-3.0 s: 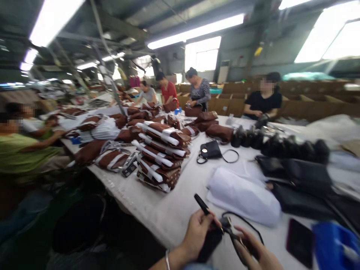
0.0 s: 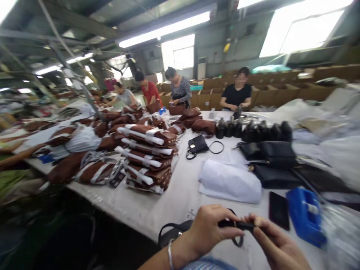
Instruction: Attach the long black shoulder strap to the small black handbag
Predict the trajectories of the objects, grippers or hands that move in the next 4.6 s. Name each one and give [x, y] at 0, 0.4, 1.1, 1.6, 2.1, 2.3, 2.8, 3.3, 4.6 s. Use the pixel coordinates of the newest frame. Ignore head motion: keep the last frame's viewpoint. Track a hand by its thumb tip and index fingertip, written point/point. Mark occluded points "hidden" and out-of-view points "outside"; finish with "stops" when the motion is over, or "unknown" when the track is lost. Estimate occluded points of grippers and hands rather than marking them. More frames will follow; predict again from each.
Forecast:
small black handbag: [177, 234] [228, 222] [216, 234] [211, 237] [208, 229] [209, 224] [212, 222] [190, 197] [220, 193]
long black shoulder strap: [239, 226] [245, 224] [249, 217] [266, 213] [276, 210] [269, 201] [239, 208] [246, 239] [247, 241]
left hand: [252, 241]/[246, 223] [244, 232]/[247, 220] [234, 216]/[236, 208] [230, 211]/[228, 204] [231, 219]/[229, 211] [227, 214]/[225, 208] [215, 191]/[212, 186] [198, 178]/[196, 175] [215, 208]/[215, 198]

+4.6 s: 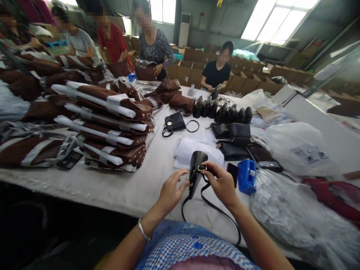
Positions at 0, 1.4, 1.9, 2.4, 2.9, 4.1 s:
small black handbag: [196, 170] [185, 196] [184, 196] [185, 194] [188, 196] [185, 201]
long black shoulder strap: [217, 208] [189, 175] [194, 171] [194, 175] [200, 177] [205, 190]
left hand: [190, 184]/[191, 174] [184, 178]/[186, 174] [185, 177]/[188, 171] [183, 175]/[184, 173] [182, 178]/[184, 173] [180, 182]/[178, 176]
right hand: [204, 169]/[203, 164] [197, 172]/[195, 170] [199, 171]/[198, 166] [202, 175]/[201, 171] [210, 178]/[208, 173] [206, 192]/[203, 185]

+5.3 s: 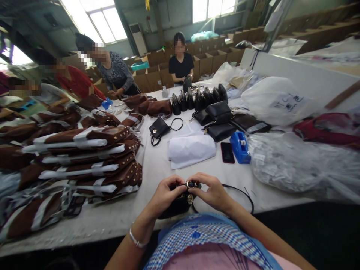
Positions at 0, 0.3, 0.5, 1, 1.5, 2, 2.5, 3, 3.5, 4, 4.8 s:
small black handbag: [178, 204] [176, 201] [179, 198] [190, 188] [184, 196] [185, 196] [179, 194] [176, 197] [175, 201] [171, 200] [170, 200]
long black shoulder strap: [228, 187] [230, 189] [231, 194] [201, 171] [212, 168] [210, 173] [208, 191] [224, 190] [223, 189] [220, 190] [218, 193]
left hand: [187, 187]/[184, 188] [174, 184]/[172, 186] [168, 180]/[170, 178] [195, 180]/[195, 171] [192, 182]/[191, 183] [187, 187]/[183, 186] [168, 190]/[167, 181] [168, 194]/[166, 183] [173, 190]/[172, 187] [170, 190]/[169, 189] [160, 188]/[162, 185]
right hand: [189, 189]/[187, 183] [193, 184]/[191, 178] [196, 177]/[194, 172] [204, 163]/[202, 160] [224, 155]/[223, 154] [213, 164]/[212, 160] [201, 174]/[197, 169] [187, 183]/[183, 179] [178, 191]/[175, 187] [175, 195]/[171, 188] [178, 185]/[178, 182]

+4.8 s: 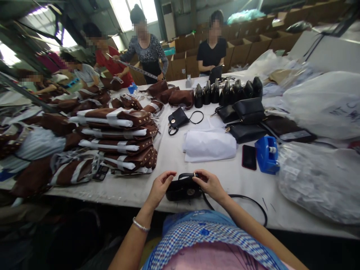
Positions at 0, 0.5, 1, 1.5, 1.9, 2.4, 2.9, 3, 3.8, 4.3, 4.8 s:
small black handbag: [183, 189] [184, 183] [184, 181] [190, 187] [191, 186] [194, 186] [196, 184] [200, 187] [195, 179] [194, 179] [196, 182]
long black shoulder strap: [236, 197] [187, 175] [187, 177] [193, 173] [198, 175] [212, 181] [215, 181] [240, 189] [202, 175] stops
left hand: [175, 175]/[176, 173] [178, 183]/[178, 179] [173, 181]/[173, 179] [170, 182]/[170, 177] [177, 179]/[177, 175] [181, 179]/[181, 175] [185, 176]/[184, 165] [198, 179]/[201, 171] [199, 180]/[203, 173] [201, 178]/[198, 174] [195, 177]/[194, 173]
right hand: [193, 177]/[193, 175] [196, 175]/[194, 172] [197, 175]/[195, 172] [200, 171]/[199, 169] [204, 175]/[203, 173] [212, 180]/[209, 177] [213, 180]/[211, 173] [209, 180]/[207, 172] unknown

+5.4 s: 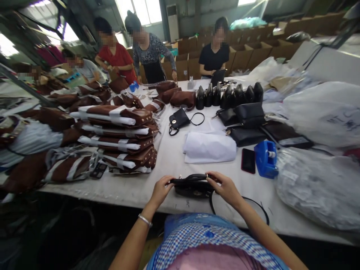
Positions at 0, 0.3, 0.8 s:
long black shoulder strap: [202, 178] [205, 181] [211, 180]
right hand: [209, 179]/[206, 174] [211, 182]/[209, 178] [216, 181]/[213, 177]

